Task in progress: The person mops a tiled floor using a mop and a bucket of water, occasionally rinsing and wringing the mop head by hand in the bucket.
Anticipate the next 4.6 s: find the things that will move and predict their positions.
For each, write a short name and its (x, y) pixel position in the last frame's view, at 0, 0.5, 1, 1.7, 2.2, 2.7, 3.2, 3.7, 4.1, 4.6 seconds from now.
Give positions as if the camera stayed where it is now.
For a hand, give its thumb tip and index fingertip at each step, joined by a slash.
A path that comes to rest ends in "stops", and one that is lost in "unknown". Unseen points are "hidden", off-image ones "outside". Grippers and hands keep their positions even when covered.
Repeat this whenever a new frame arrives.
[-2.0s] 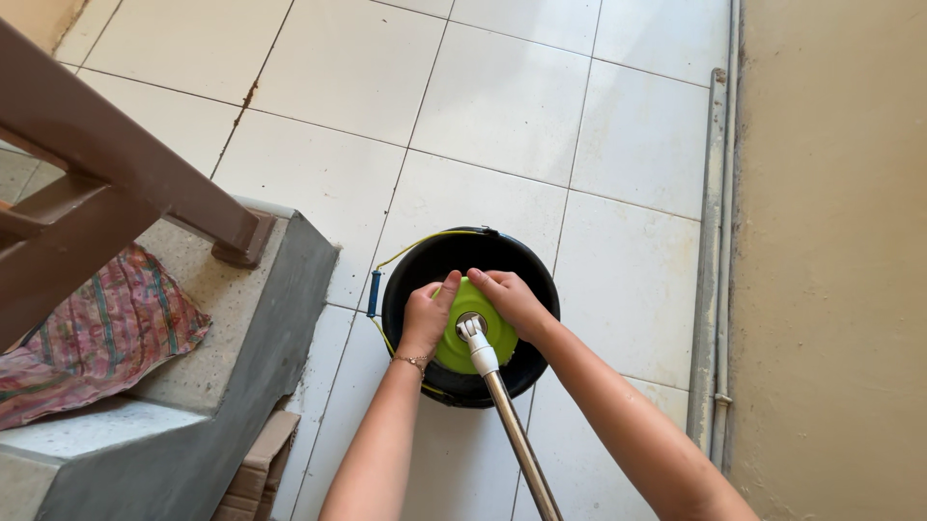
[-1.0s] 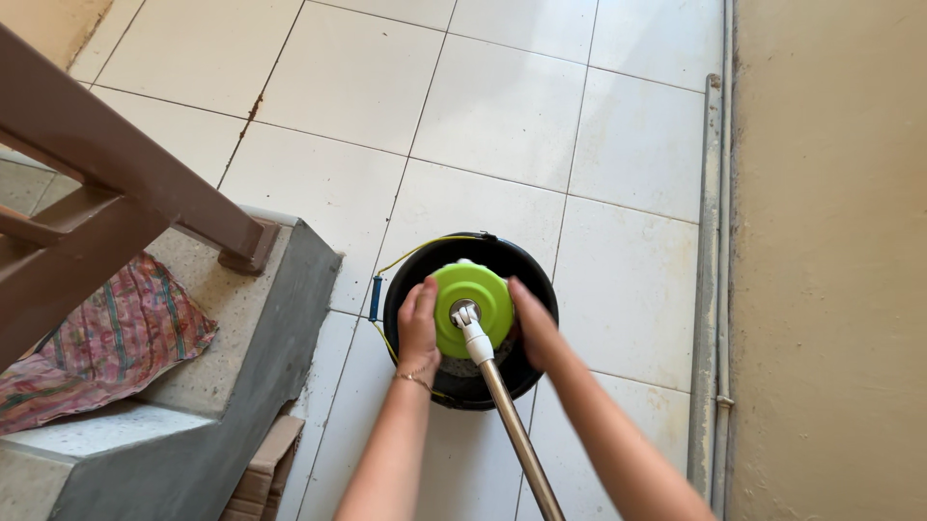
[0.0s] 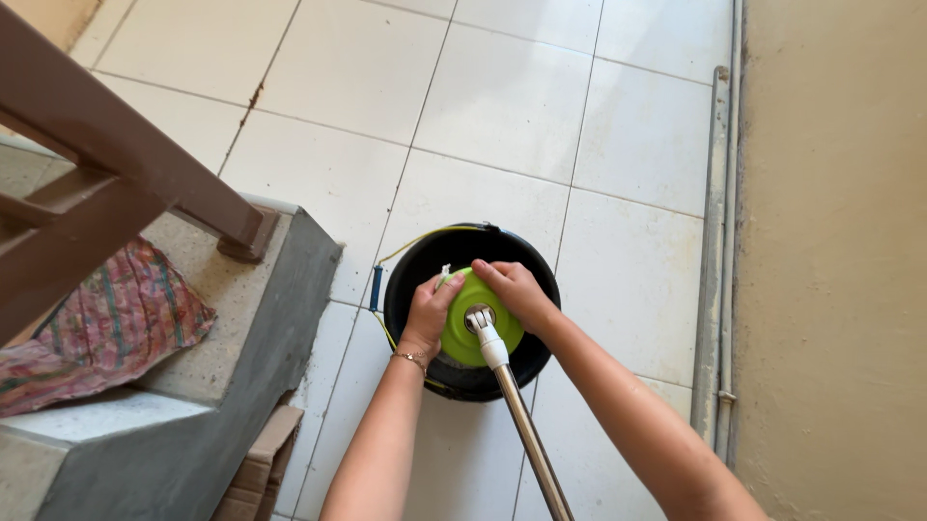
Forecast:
green spin mop with metal handle: (501, 369) (505, 361) (502, 371) (507, 365) (494, 368) (495, 365) (496, 366) (541, 325) (627, 328) (594, 364)
black bucket with yellow handle: (471, 314) (471, 314) (471, 314) (471, 314) (471, 314) (471, 314) (471, 314) (471, 314) (481, 316) (460, 297)
left hand: (458, 276)/(467, 283) (430, 304)/(449, 288) (448, 281)/(461, 292) (423, 304)/(456, 299) (414, 301)/(445, 300) (423, 303)/(450, 297) (420, 302)/(447, 306) (457, 283)/(439, 268) (412, 284)/(387, 267) (432, 281)/(442, 289)
right hand: (478, 264)/(473, 283) (511, 282)/(500, 278) (487, 265)/(477, 286) (519, 274)/(498, 285) (516, 297)/(498, 296) (512, 279)/(497, 296) (516, 284)/(495, 292) (544, 354)/(533, 343) (612, 296)/(603, 294) (595, 399)/(596, 391)

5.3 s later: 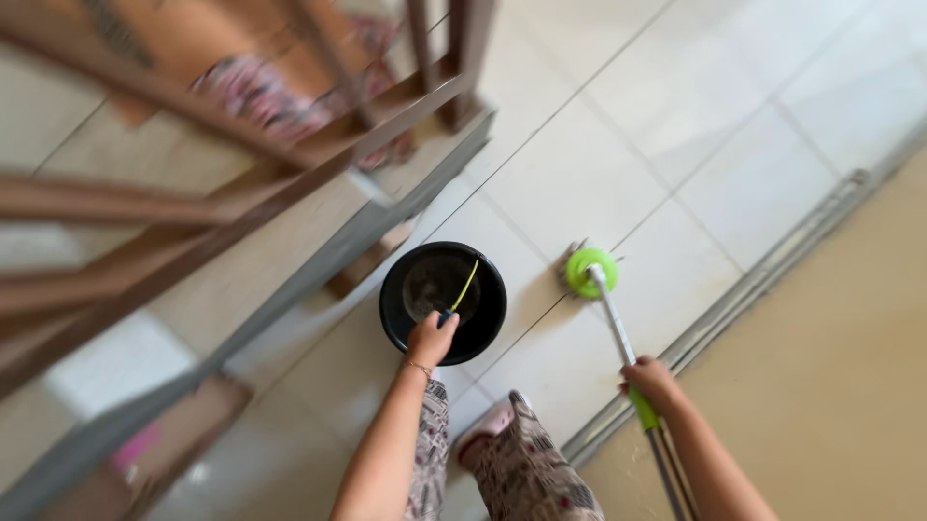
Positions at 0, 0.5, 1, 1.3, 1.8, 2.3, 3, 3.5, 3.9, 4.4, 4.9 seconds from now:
green spin mop with metal handle: (623, 344) (614, 323) (650, 336) (653, 368) (696, 378) (814, 145) outside outside outside outside outside
black bucket with yellow handle: (443, 302) (287, 400) (336, 429) (336, 429) (336, 429) hidden hidden hidden hidden hidden hidden
left hand: (456, 317)/(445, 325) (316, 420)/(295, 426) (390, 436)/(388, 411) (617, 433)/(626, 386) (697, 447)/(709, 447) (744, 210)/(790, 196) (883, 175)/(881, 163) (881, 192)/(872, 176) (857, 206)/(854, 192) outside (891, 96)/(879, 79)
right hand: (620, 368)/(622, 369) (603, 325)/(607, 327) (641, 348)/(645, 346) (646, 420)/(644, 404) outside/(720, 478) (786, 204)/(779, 193) outside outside outside outside outside

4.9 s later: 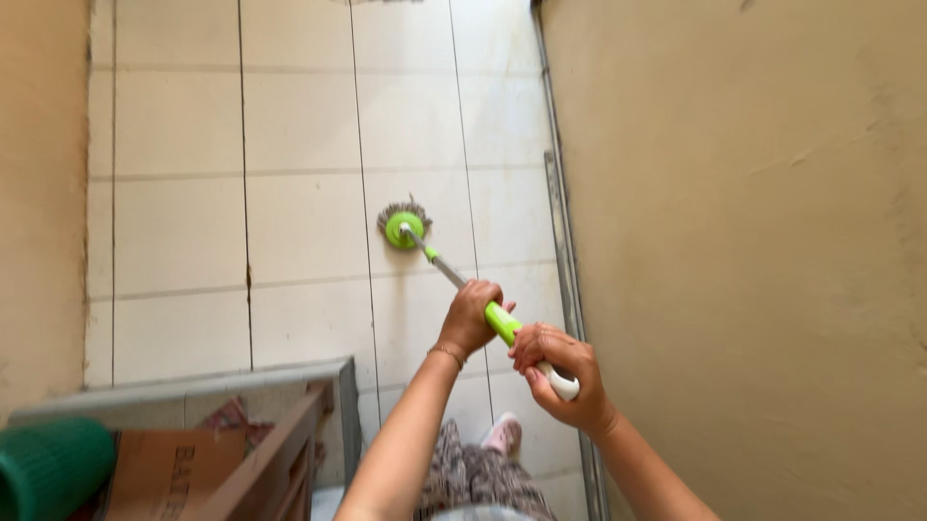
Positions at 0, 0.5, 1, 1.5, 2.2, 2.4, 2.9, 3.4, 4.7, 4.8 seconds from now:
green spin mop with metal handle: (456, 281) (433, 208) (435, 186) (381, 184) (338, 141) (311, 171) (343, 173) (373, 131) (538, 135) (570, 156)
left hand: (510, 303)/(495, 301) (471, 247)/(467, 249) (478, 229)/(466, 229) (453, 213)/(435, 219) (413, 170)/(393, 177) (381, 197)/(368, 209) (415, 207)/(392, 209) (407, 181)/(404, 163) (583, 175)/(573, 152) (612, 190)/(600, 190)
right hand: (531, 368)/(527, 367) (471, 273)/(465, 271) (471, 248)/(464, 243) (456, 196)/(444, 194) (405, 168)/(394, 165) (373, 225)/(361, 219) (397, 226)/(390, 219) (383, 180)/(374, 170) (614, 162)/(612, 160) (663, 172)/(657, 174)

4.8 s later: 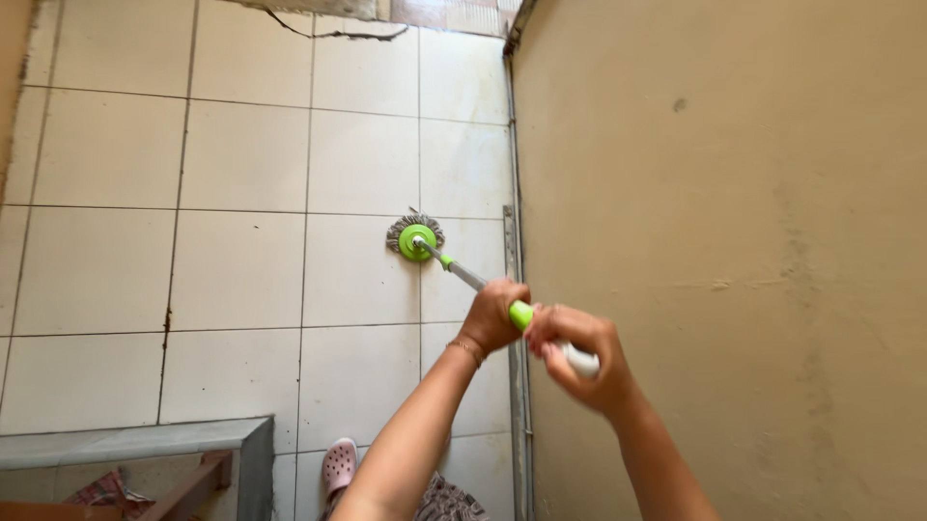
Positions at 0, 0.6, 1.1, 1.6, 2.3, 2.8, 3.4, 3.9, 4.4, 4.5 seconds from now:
green spin mop with metal handle: (475, 284) (466, 194) (475, 178) (491, 137) (506, 127) (536, 149) (535, 137) (525, 244) (535, 254) (531, 242)
left hand: (534, 306)/(521, 305) (506, 242)/(495, 238) (515, 250)/(514, 240) (524, 212)/(518, 203) (532, 191)/(527, 184) (564, 225)/(553, 217) (561, 211)/(555, 196) (542, 246)/(546, 256) (539, 272)/(543, 276) (541, 254)/(539, 265)
right hand: (555, 348)/(546, 353) (514, 255)/(511, 253) (536, 252)/(527, 243) (548, 191)/(542, 187) (555, 167)/(547, 160) (590, 214)/(592, 216) (585, 200)/(587, 192) (607, 285)/(588, 259) (568, 326)/(566, 280) (555, 304)/(557, 264)

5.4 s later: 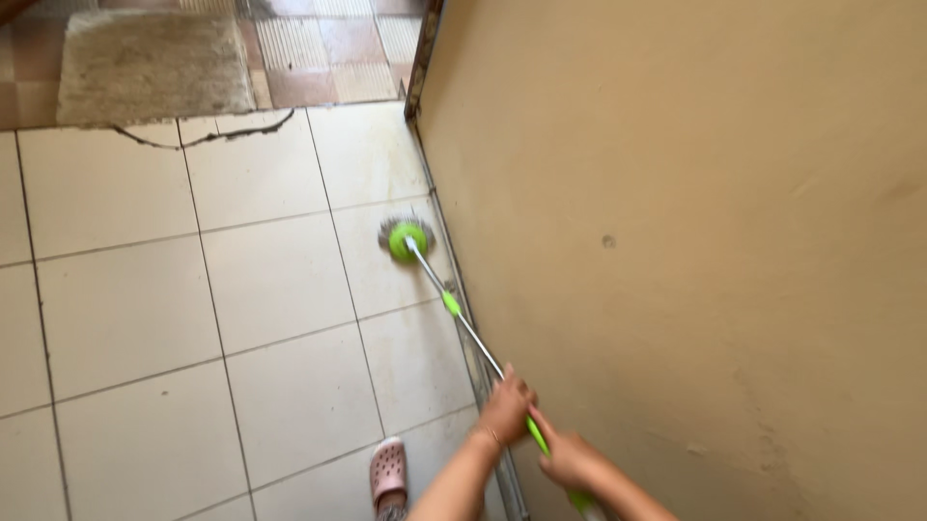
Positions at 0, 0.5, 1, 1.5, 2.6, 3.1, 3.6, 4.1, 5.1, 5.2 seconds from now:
green spin mop with metal handle: (487, 355) (463, 281) (482, 369) (467, 266) (498, 308) (492, 307) (474, 277) (504, 284) (479, 364) (464, 368)
left hand: (530, 410)/(532, 402) (471, 372)/(475, 322) (516, 419)/(520, 403) (512, 323)/(503, 297) (549, 333)/(536, 333) (536, 323)/(522, 329) (507, 327)/(495, 318) (538, 320)/(537, 316) (529, 382)/(511, 382) (515, 384)/(499, 385)
right hand: (548, 463)/(535, 405) (484, 357)/(490, 308) (546, 484)/(532, 427) (540, 350)/(529, 323) (597, 412)/(592, 412) (582, 388)/(573, 389) (527, 380)/(520, 378) (610, 377)/(600, 379) (577, 483)/(577, 489) (559, 473)/(558, 481)

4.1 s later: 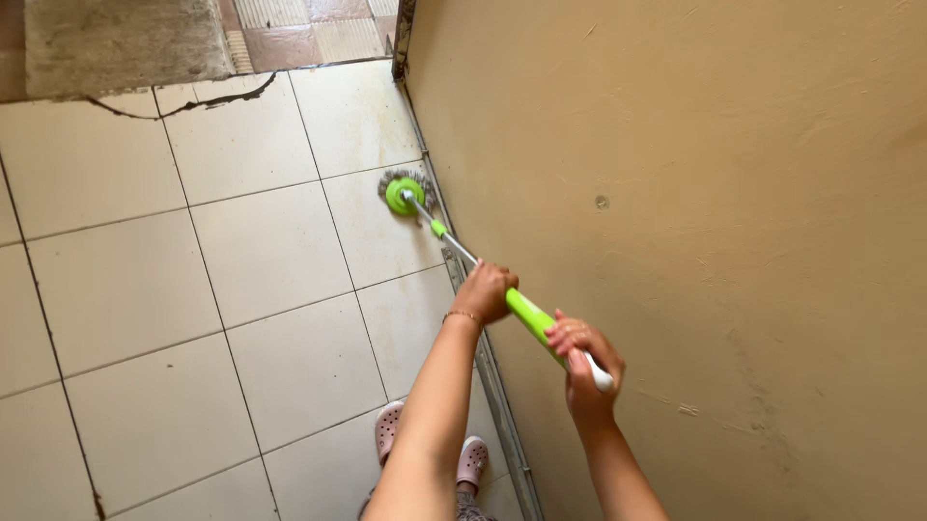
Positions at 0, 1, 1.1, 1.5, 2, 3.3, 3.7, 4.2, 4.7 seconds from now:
green spin mop with metal handle: (472, 259) (444, 341) (429, 345) (326, 398) (291, 400) (240, 443) (379, 383) (344, 416) (293, 443)
left hand: (512, 294)/(510, 291) (500, 357)/(482, 357) (486, 359)/(471, 360) (409, 367)/(401, 378) (395, 369)/(381, 368) (291, 417)/(280, 418) (434, 345)/(414, 356) (393, 364)/(381, 380) (335, 397)/(319, 412)
right hand: (572, 349)/(563, 352) (534, 455)/(534, 460) (517, 446)/(516, 453) (445, 461)/(437, 455) (423, 421)/(413, 427) (242, 460)/(255, 441) (381, 460)/(391, 435) (394, 481)/(397, 480) (349, 475)/(344, 487)

